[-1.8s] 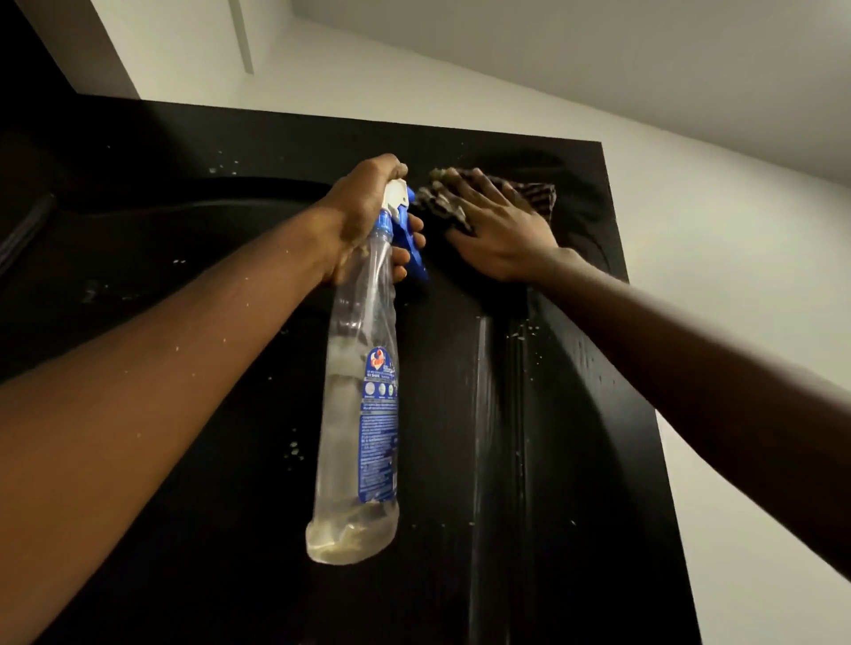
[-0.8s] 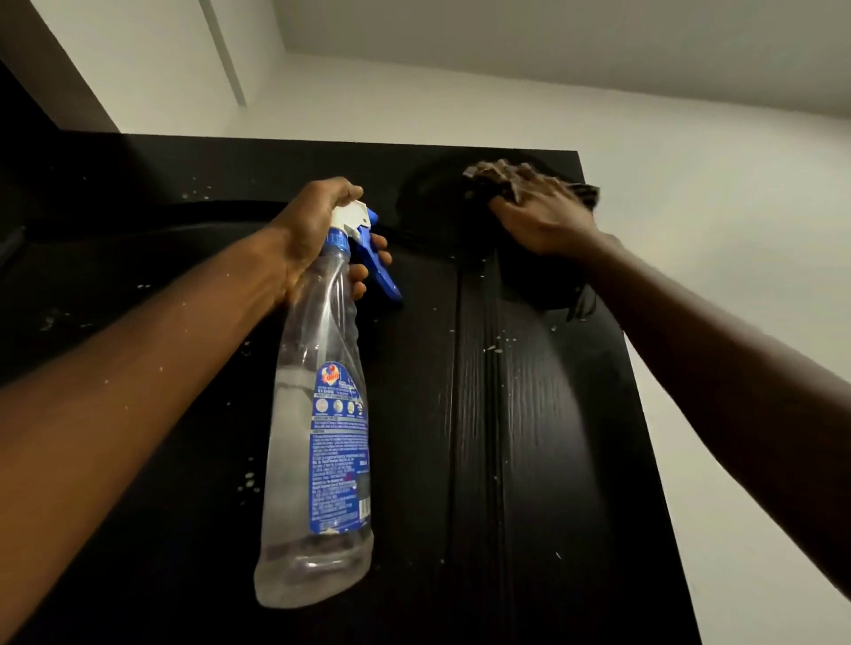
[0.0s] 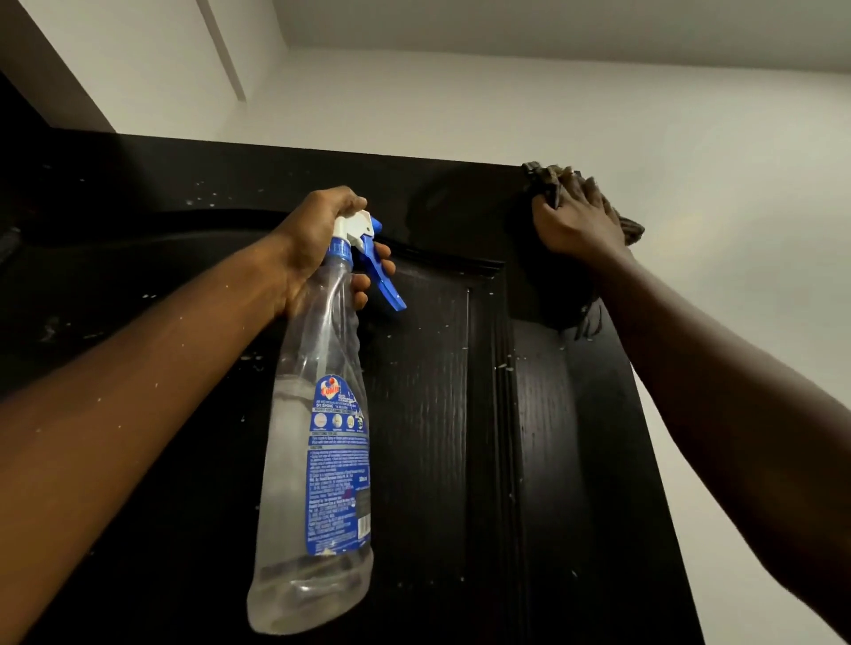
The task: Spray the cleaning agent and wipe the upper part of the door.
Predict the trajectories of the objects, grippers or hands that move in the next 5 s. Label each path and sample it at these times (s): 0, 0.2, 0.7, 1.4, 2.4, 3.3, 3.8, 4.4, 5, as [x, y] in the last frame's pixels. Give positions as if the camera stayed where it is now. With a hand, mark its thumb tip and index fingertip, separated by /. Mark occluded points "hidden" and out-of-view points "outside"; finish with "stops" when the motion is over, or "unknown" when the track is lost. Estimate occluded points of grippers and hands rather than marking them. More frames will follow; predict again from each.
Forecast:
clear spray bottle with blue trigger: [323, 419] [324, 432] [323, 394] [255, 357] [173, 329] [74, 351] [25, 346] outside outside
checkered cloth: [574, 197] [545, 192] [535, 179] [397, 184] [416, 192] [311, 170] [332, 183] [262, 185] [221, 182]
left hand: [369, 207]/[389, 256] [370, 222]/[389, 265] [371, 196]/[389, 239] [289, 186]/[307, 224] [198, 161]/[222, 201] [105, 169]/[131, 210] [59, 163]/[89, 206] outside/[13, 191] outside
right hand: [537, 200]/[551, 171] [505, 195]/[517, 167] [490, 188]/[500, 156] [360, 194]/[367, 162] [377, 198]/[396, 168] [267, 176]/[289, 148] [287, 184]/[312, 158] [217, 190]/[245, 159] [175, 188]/[211, 157]

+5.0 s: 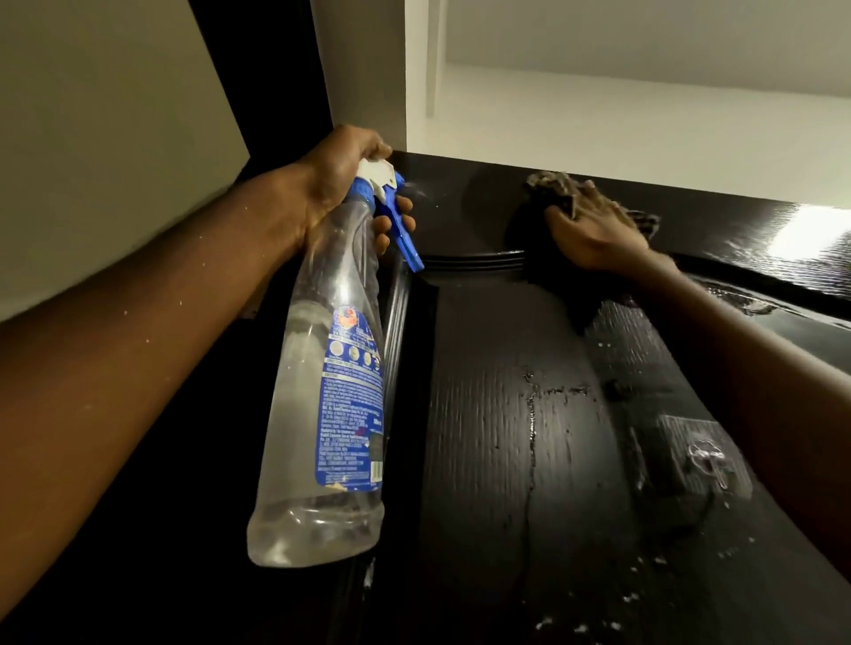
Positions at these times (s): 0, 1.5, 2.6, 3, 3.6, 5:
clear spray bottle with blue trigger: [332, 362] [190, 387] [118, 411] [66, 522] outside outside
checkered cloth: [588, 203] [501, 198] [353, 165] [410, 225] [343, 325] [346, 434]
left hand: [393, 157]/[411, 206] [256, 161]/[272, 209] [175, 178]/[202, 229] [197, 238]/[223, 305] [109, 260]/[136, 332] outside
right hand: [545, 209]/[551, 174] [456, 193]/[473, 165] [314, 176]/[321, 144] [391, 216]/[403, 240] [312, 361]/[307, 292] [288, 484]/[321, 386]

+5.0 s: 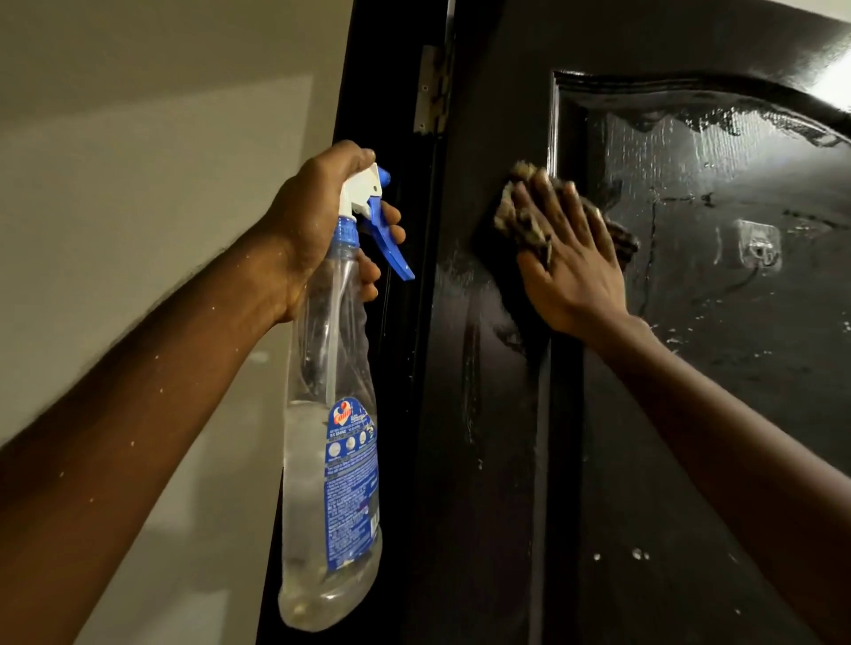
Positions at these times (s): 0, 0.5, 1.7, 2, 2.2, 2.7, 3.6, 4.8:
clear spray bottle with blue trigger: [332, 406] [313, 447] [395, 455] [499, 443] [568, 425] [614, 394] [591, 377] outside
checkered cloth: [558, 217] [517, 387] [529, 356] [692, 281] [802, 262] [651, 156] [739, 147] outside
left hand: [376, 153]/[400, 218] [353, 188]/[385, 253] [457, 203]/[475, 269] [570, 197]/[574, 265] [655, 183]/[649, 245] [667, 154]/[664, 221] [652, 164]/[649, 227] outside
right hand: [523, 247]/[526, 185] [486, 436]/[473, 365] [512, 389]/[491, 331] [684, 284]/[634, 289] [794, 258]/[743, 263] [611, 181]/[621, 128] [708, 159]/[704, 110] outside

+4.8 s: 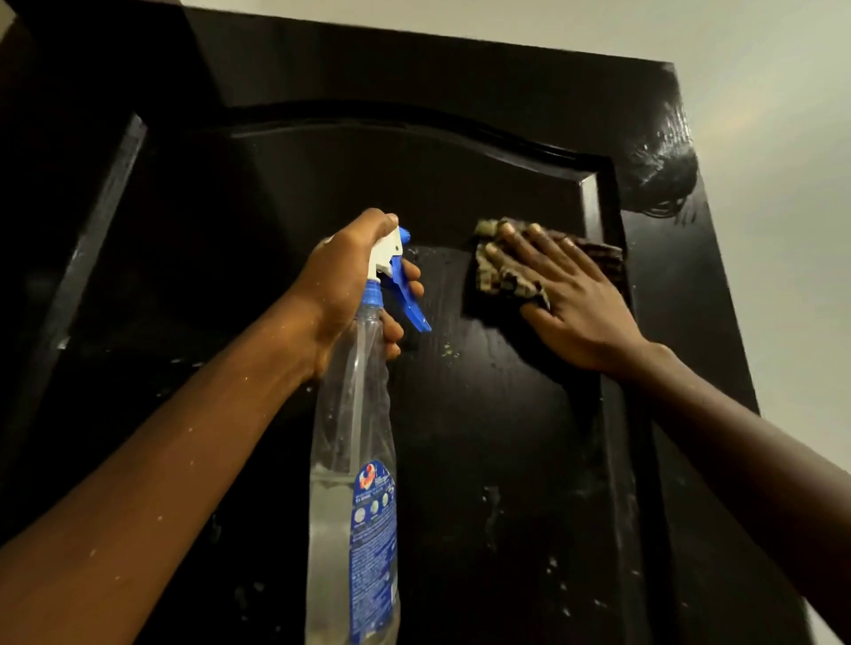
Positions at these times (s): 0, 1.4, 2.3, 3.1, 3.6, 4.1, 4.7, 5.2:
clear spray bottle with blue trigger: [354, 452] [295, 540] [186, 578] [103, 564] [55, 587] [82, 627] [243, 626] [438, 598]
checkered cloth: [539, 261] [559, 291] [420, 253] [418, 330] [343, 333] [362, 359] [491, 385] [597, 343]
left hand: [404, 218]/[424, 276] [359, 263]/[385, 330] [273, 273]/[298, 341] [206, 266]/[243, 335] [163, 271]/[209, 343] [193, 318]/[230, 386] [321, 329]/[349, 397] [482, 328]/[502, 389]
right hand: [519, 297]/[494, 243] [520, 320]/[515, 259] [381, 286]/[376, 233] [398, 372]/[372, 315] [289, 372]/[311, 303] [322, 407]/[326, 334] [460, 434]/[449, 365] [556, 379]/[557, 314]

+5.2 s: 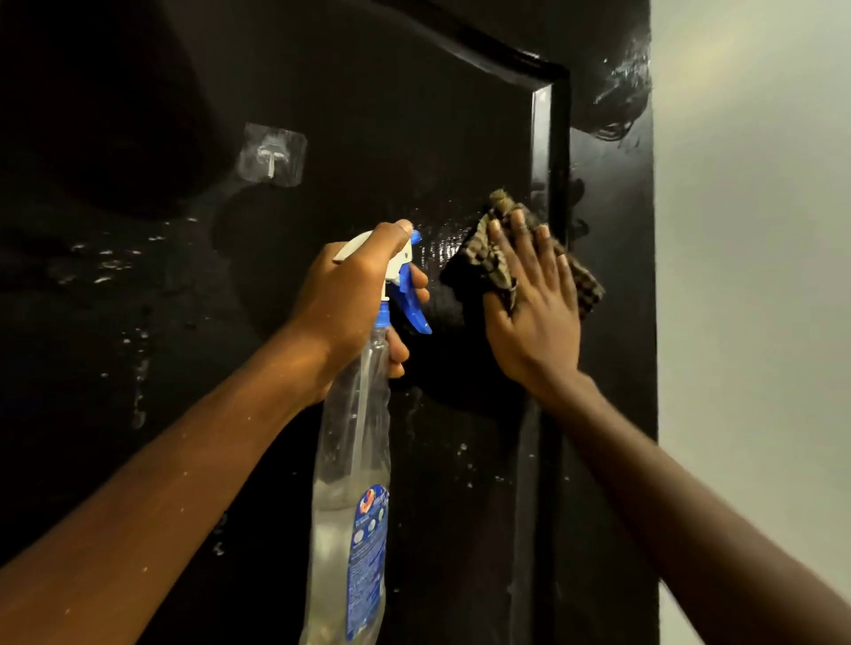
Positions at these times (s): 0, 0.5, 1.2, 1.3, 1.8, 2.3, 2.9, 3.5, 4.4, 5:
clear spray bottle with blue trigger: [354, 463] [440, 412] [472, 415] [467, 428] [464, 561] [441, 616] [415, 596] [413, 565] [423, 439] [381, 598]
checkered cloth: [528, 255] [602, 161] [640, 169] [638, 209] [647, 361] [583, 325] [563, 371] [554, 370] [559, 145] [555, 377]
left hand: [411, 221]/[429, 286] [503, 189]/[511, 249] [515, 206]/[526, 260] [512, 217]/[522, 269] [515, 331]/[520, 386] [499, 377]/[503, 436] [469, 353]/[482, 411] [464, 330]/[476, 387] [481, 212]/[490, 275] [439, 356]/[451, 414]
right hand: [487, 288]/[496, 225] [564, 169]/[584, 122] [602, 170]/[628, 127] [600, 213]/[623, 166] [606, 369]/[640, 319] [557, 350]/[560, 295] [535, 390]/[537, 340] [530, 385]/[539, 334] [523, 154]/[546, 109] [519, 403]/[532, 343]

